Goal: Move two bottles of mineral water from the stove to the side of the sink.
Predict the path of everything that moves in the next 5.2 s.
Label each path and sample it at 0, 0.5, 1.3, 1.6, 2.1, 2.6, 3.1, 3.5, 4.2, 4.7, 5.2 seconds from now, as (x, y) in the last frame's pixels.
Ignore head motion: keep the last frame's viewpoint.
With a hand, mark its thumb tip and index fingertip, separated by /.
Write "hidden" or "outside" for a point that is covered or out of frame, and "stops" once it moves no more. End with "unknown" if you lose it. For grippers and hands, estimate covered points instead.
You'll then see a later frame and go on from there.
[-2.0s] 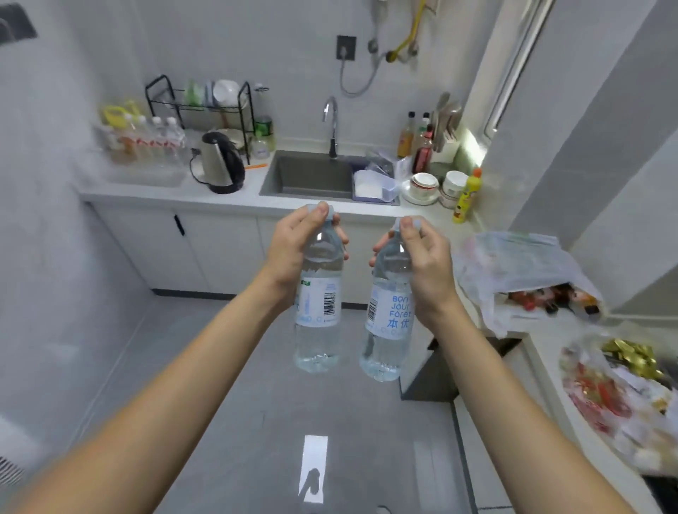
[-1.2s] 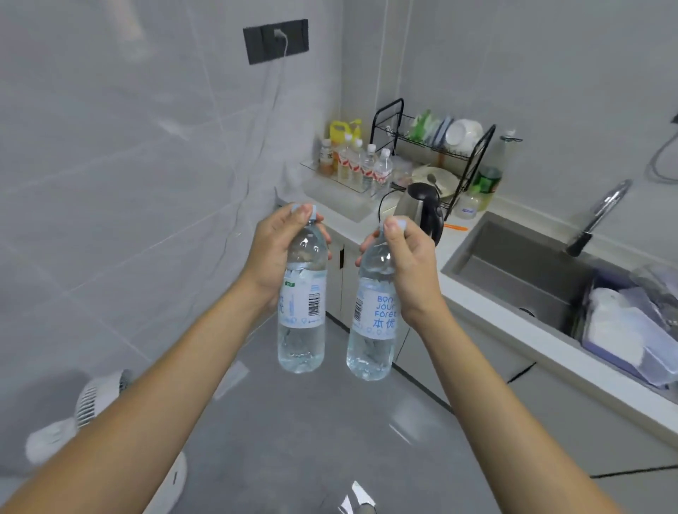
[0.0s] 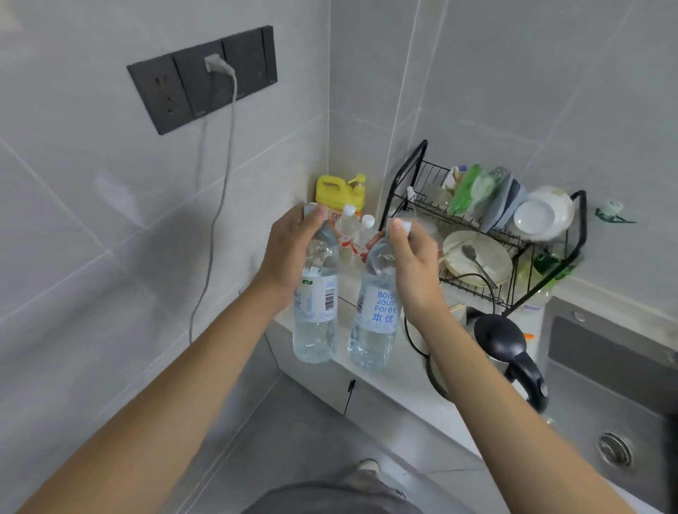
water bottle with pale blue label: (317, 291) (357, 219) (372, 252) (375, 254) (371, 258) (373, 260) (373, 260) (373, 260) (381, 246) (381, 246) hidden
water bottle with pale blue label: (378, 302) (398, 236) (398, 258) (396, 271) (392, 272) (394, 274) (394, 274) (394, 275) (399, 272) hidden hidden
left hand: (325, 209)/(327, 225) (367, 175)/(367, 186) (388, 258)/(381, 245) (389, 265)/(382, 250) (373, 260)/(386, 249) (374, 259)/(386, 247) (373, 260)/(386, 249) (374, 260)/(385, 248) (402, 228)/(402, 205) (469, 269)/(485, 235) outside
right hand: (392, 219)/(381, 241) (420, 186)/(410, 203) (406, 243)/(414, 243) (397, 265)/(408, 264) (394, 268)/(404, 258) (397, 268)/(405, 256) (397, 268)/(407, 256) (396, 269)/(407, 257) (412, 251)/(433, 235) (473, 286)/(518, 271) outside

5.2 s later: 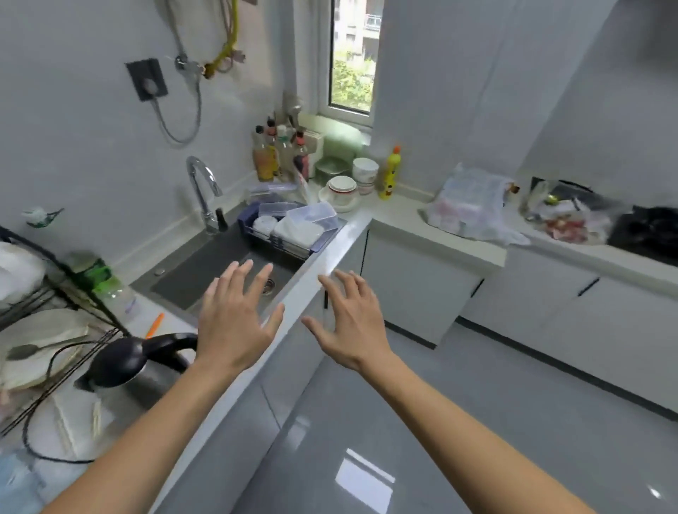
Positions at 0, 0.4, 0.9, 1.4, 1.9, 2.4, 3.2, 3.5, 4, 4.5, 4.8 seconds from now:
left hand: (281, 305)/(266, 266) (509, 286)/(492, 255) (665, 287)/(648, 266) outside outside outside outside outside outside outside outside
right hand: (305, 315)/(322, 277) (541, 304)/(557, 278) outside outside outside outside outside outside outside outside outside

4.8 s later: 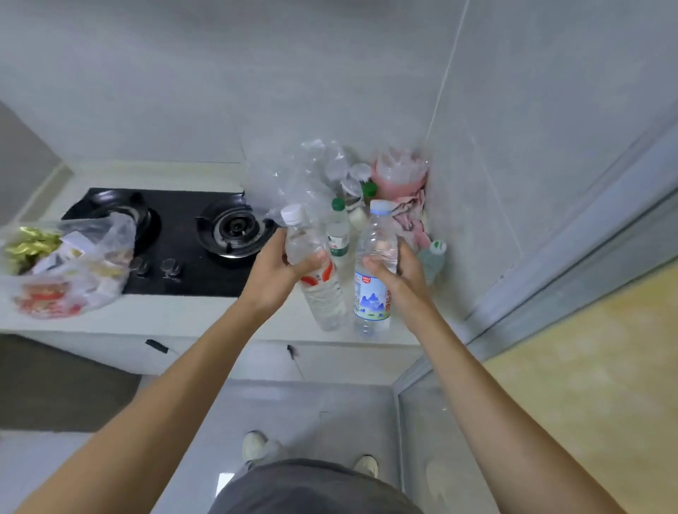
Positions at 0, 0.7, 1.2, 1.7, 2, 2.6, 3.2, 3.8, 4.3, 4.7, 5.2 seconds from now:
red-label water bottle with white cap: (315, 269) outside hidden hidden hidden hidden hidden hidden hidden hidden hidden
water bottle with blue mountain label: (375, 271) outside outside hidden hidden hidden hidden hidden hidden hidden hidden
left hand: (325, 255)/(313, 236) outside unknown
right hand: (364, 259)/(372, 241) outside unknown

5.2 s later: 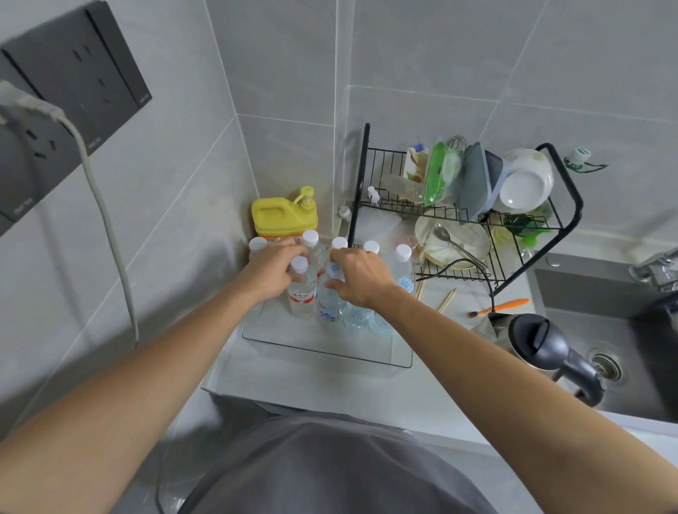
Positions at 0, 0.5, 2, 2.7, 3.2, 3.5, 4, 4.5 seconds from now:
left hand: (298, 280)/(303, 266) (299, 282)/(304, 266) (630, 408)/(629, 333) unknown
right hand: (327, 281)/(339, 265) (324, 279)/(337, 262) (669, 454)/outside unknown

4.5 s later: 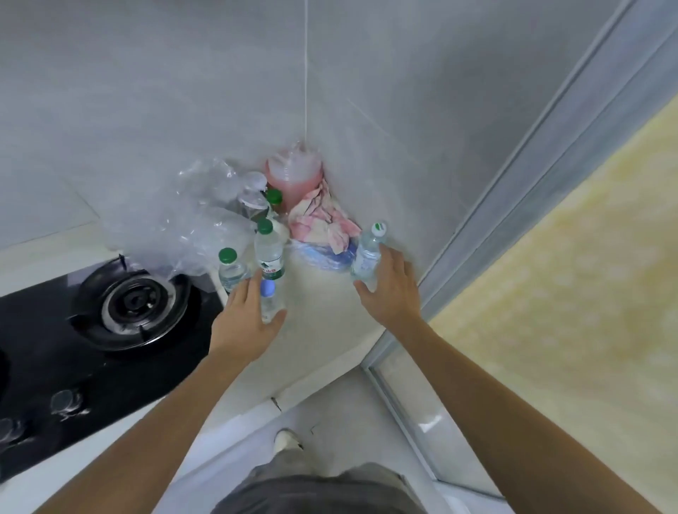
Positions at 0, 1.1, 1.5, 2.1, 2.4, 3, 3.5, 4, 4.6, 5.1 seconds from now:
clear water bottle with blue cap: (271, 302) (250, 311) (93, 487) hidden hidden hidden hidden hidden hidden hidden
water bottle with white and green cap: (368, 255) (328, 258) (175, 391) hidden hidden hidden hidden hidden hidden hidden
left hand: (285, 307)/(257, 268) (273, 300)/(242, 294) (101, 471)/(42, 472) unknown
right hand: (356, 282)/(383, 248) (319, 261)/(324, 237) (154, 414)/(140, 359) unknown

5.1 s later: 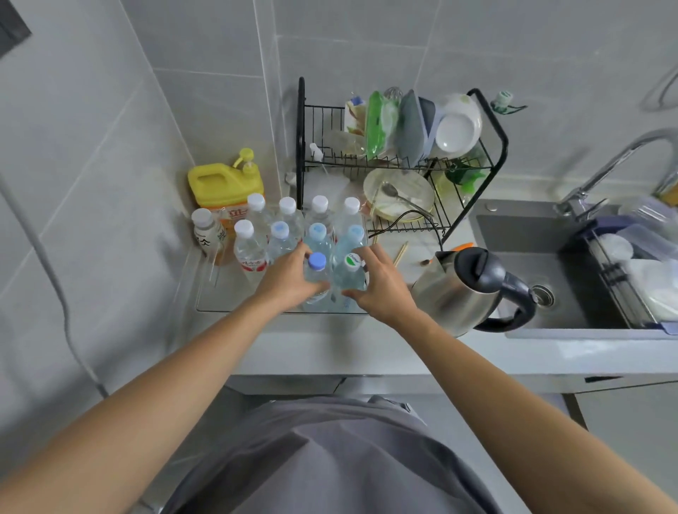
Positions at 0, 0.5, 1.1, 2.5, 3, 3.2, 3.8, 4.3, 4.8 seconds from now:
left hand: (330, 285)/(313, 263) (323, 274)/(323, 261) (319, 275)/(321, 262) outside outside unknown
right hand: (343, 294)/(350, 259) (352, 275)/(353, 257) (343, 276)/(352, 258) outside unknown

